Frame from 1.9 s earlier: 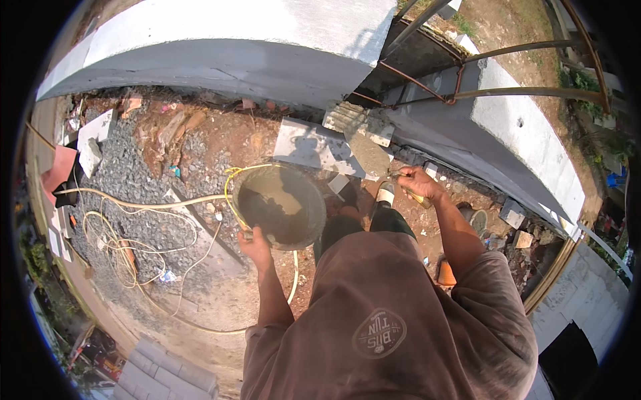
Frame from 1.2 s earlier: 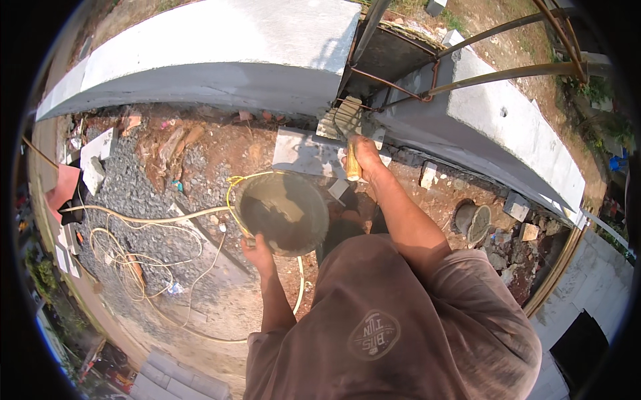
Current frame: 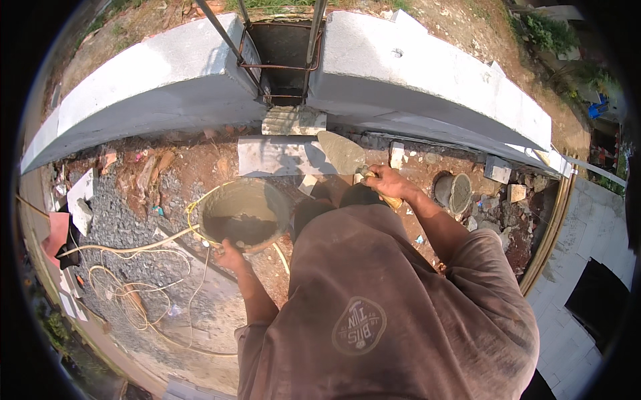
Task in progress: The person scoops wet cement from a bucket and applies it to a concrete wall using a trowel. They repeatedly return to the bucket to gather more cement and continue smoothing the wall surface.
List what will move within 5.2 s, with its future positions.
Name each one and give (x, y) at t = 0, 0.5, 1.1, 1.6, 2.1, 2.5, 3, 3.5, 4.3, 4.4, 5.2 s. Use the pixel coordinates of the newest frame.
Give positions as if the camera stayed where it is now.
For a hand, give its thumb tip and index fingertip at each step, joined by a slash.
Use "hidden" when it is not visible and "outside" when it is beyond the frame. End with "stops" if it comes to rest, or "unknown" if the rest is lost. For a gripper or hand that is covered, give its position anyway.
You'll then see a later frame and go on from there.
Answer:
cement bucket with yellow handle: (244, 214) (251, 211) hidden hidden (298, 244) (353, 291) (468, 279) (532, 230) (496, 198) (492, 196) (509, 238)
trowel with wooden handle: (353, 162) (454, 185) hidden hidden (454, 186) (432, 204) (395, 233) (346, 267) (463, 228) (460, 220) (469, 332)
cement bucket with wire handle: (454, 192) (454, 192) (454, 192) (454, 192) (454, 192) (454, 192) (454, 192) (454, 192) (454, 192) (452, 191) (466, 308)
left hand: (226, 239)/(222, 240) (239, 240)/(237, 243) (256, 256)/(259, 256) (254, 247)/(257, 246) (297, 277)/(304, 277) (371, 308)/(373, 308) (482, 278)/(484, 274) (546, 226)/(546, 221) (508, 189)/(508, 185) (508, 189)/(507, 183) (519, 234)/(518, 230)
right hand: (368, 181)/(367, 173) (452, 189)/(450, 183) (456, 209)/(456, 211) (455, 212)/(455, 215) (462, 189)/(463, 192) (437, 145)/(439, 143) (344, 150)/(340, 146) (349, 249)/(345, 248) (461, 225)/(453, 226) (459, 218)/(451, 220) (473, 322)/(471, 321)

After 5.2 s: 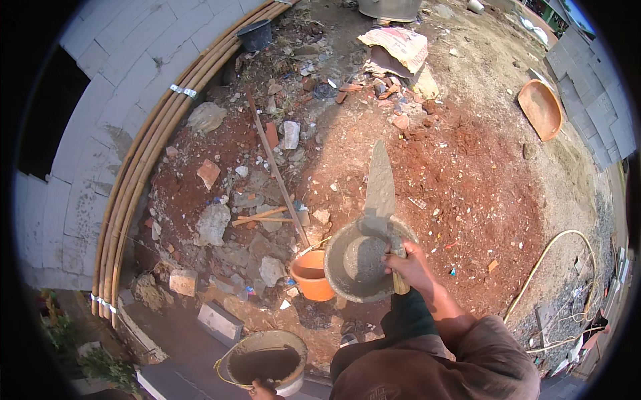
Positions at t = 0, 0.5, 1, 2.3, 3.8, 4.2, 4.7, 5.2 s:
cement bucket with yellow handle: (266, 363) (224, 198) (231, 60) outside outside outside outside outside
trowel with wooden handle: (383, 205) (469, 53) (480, 31) outside outside outside outside outside
cement bucket with wire handle: (369, 260) (451, 108) (451, 86) outside outside (418, 3) stops
left hand: (255, 380)/(258, 382) (192, 191)/(199, 200) (212, 26)/(204, 37) outside outside outside outside outside
right hand: (383, 261)/(381, 251) (461, 88)/(461, 87) (475, 61)/(477, 62) outside outside outside outside outside

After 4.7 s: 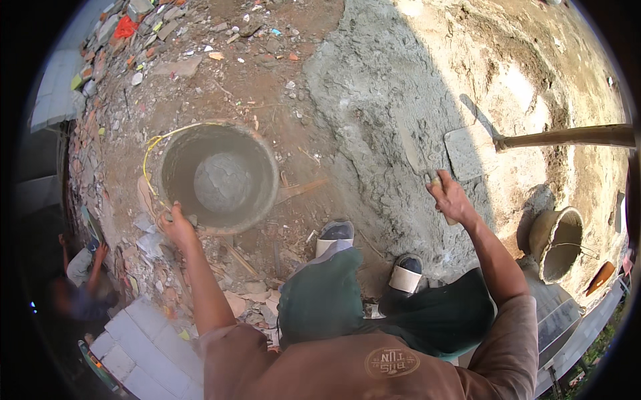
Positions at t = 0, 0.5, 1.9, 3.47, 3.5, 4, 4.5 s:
trowel with wooden handle: (422, 160) (384, 139) (511, 245) (508, 255) stops
hoe with long wooden handle: (546, 138) (546, 138) (546, 138) (494, 224) (500, 217) (490, 190) (466, 232)
left hand: (176, 202)/(167, 208) (170, 198)/(164, 201) (166, 199)/(146, 196) (437, 349)/(427, 325) (442, 333)/(432, 310) (466, 287)/(452, 275) (429, 373)/(412, 365)
right hand: (431, 188)/(437, 180) (382, 159)/(383, 164) (496, 263)/(504, 265) (499, 225)/(498, 226) (507, 212)/(505, 214) (497, 174)/(495, 178) (462, 244)/(462, 246)

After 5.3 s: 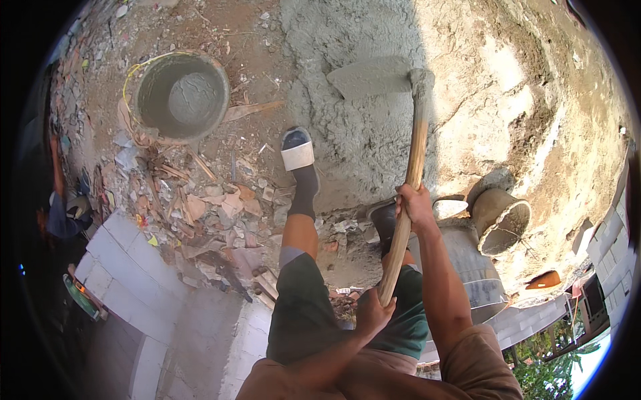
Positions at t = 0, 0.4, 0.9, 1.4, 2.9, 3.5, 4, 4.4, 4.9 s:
cement bucket with yellow handle: (180, 97) (180, 97) (180, 97) (180, 97) (180, 97) (180, 97) (180, 97) (180, 97) (190, 79)
hoe with long wooden handle: (414, 170) (365, 104) (432, 166) (379, 139) (458, 192) (436, 184) (482, 170) (498, 204) (511, 216)
left hand: (395, 299)/(378, 291) (391, 224)/(369, 221) (466, 297)/(454, 291) (441, 264)/(422, 260) (491, 320)/(483, 309) (493, 301)/(485, 291) (462, 297)/(447, 283) (391, 220)/(370, 211) (168, 109)/(163, 127)
right hand: (399, 187)/(402, 189) (346, 97)/(351, 101) (422, 184)/(427, 187) (373, 160)/(379, 162) (447, 212)/(453, 211) (429, 204)/(434, 204) (502, 177)/(498, 179) (504, 182)/(499, 187) (509, 181)/(506, 189)

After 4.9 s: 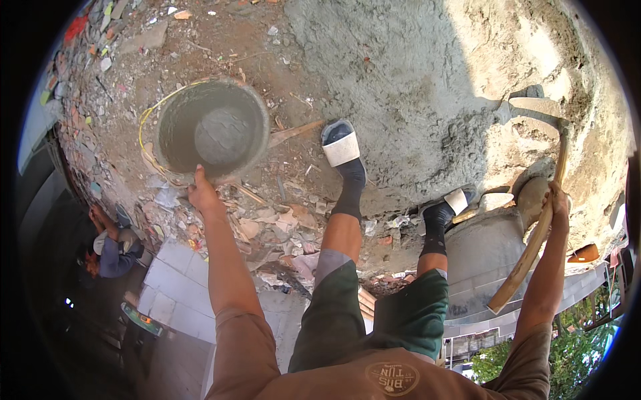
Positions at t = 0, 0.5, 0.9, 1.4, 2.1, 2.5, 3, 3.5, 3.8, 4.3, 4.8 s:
cement bucket with yellow handle: (211, 130) (304, 89) stops
hoe with long wooden handle: (553, 195) (548, 196) (545, 209) (510, 228) (362, 244) (377, 216) (480, 245) (474, 240) (472, 249) (299, 198) (450, 153)
left hand: (199, 165)/(199, 178) (278, 126)/(273, 135) (520, 270)/(512, 266) (500, 303)/(494, 295) (259, 367)/(246, 341) (235, 315)/(230, 298) (423, 256)/(429, 225) (474, 314)/(482, 284) (469, 375)/(492, 350) (193, 308)/(183, 297) (373, 292)/(357, 272)
right hand: (552, 181)/(549, 188) (549, 170)/(547, 176) (548, 167)/(544, 167) (502, 190)/(497, 194) (354, 231)/(362, 220) (362, 227)/(371, 219) (484, 230)/(480, 229) (471, 206)/(463, 201) (463, 178)/(453, 174) (276, 218)/(292, 209) (457, 107)/(460, 109)

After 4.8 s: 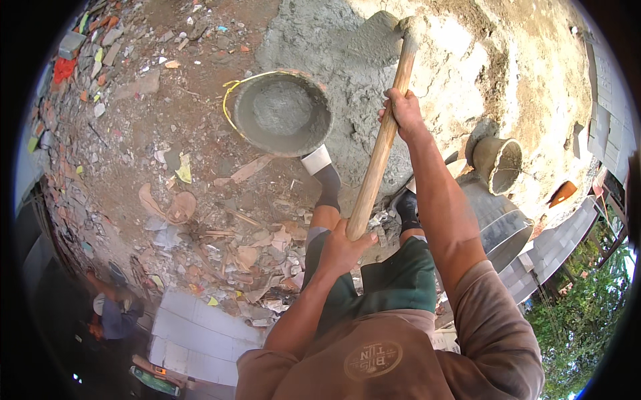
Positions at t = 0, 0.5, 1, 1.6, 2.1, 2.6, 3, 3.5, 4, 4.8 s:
hoe with long wooden handle: (390, 120) (396, 125) (410, 158) (414, 220) (387, 176) (428, 155) (461, 149) (421, 212) (444, 204) (375, 115)
left hand: (372, 236)/(354, 230) (441, 211)/(430, 218) (445, 247)/(434, 252) (457, 279)/(447, 274) (350, 313)/(335, 303) (387, 270)/(371, 260) (477, 229)/(460, 229) (448, 278)/(430, 278) (442, 319)/(418, 282) (385, 229)/(369, 227)
right hand: (386, 93)/(390, 95) (376, 100)/(385, 104) (396, 142)/(403, 144) (396, 199)/(400, 205) (372, 185)/(378, 182) (421, 149)/(425, 149) (446, 124)/(445, 128) (408, 195)/(407, 200) (427, 173)/(426, 176) (364, 86)/(368, 88)

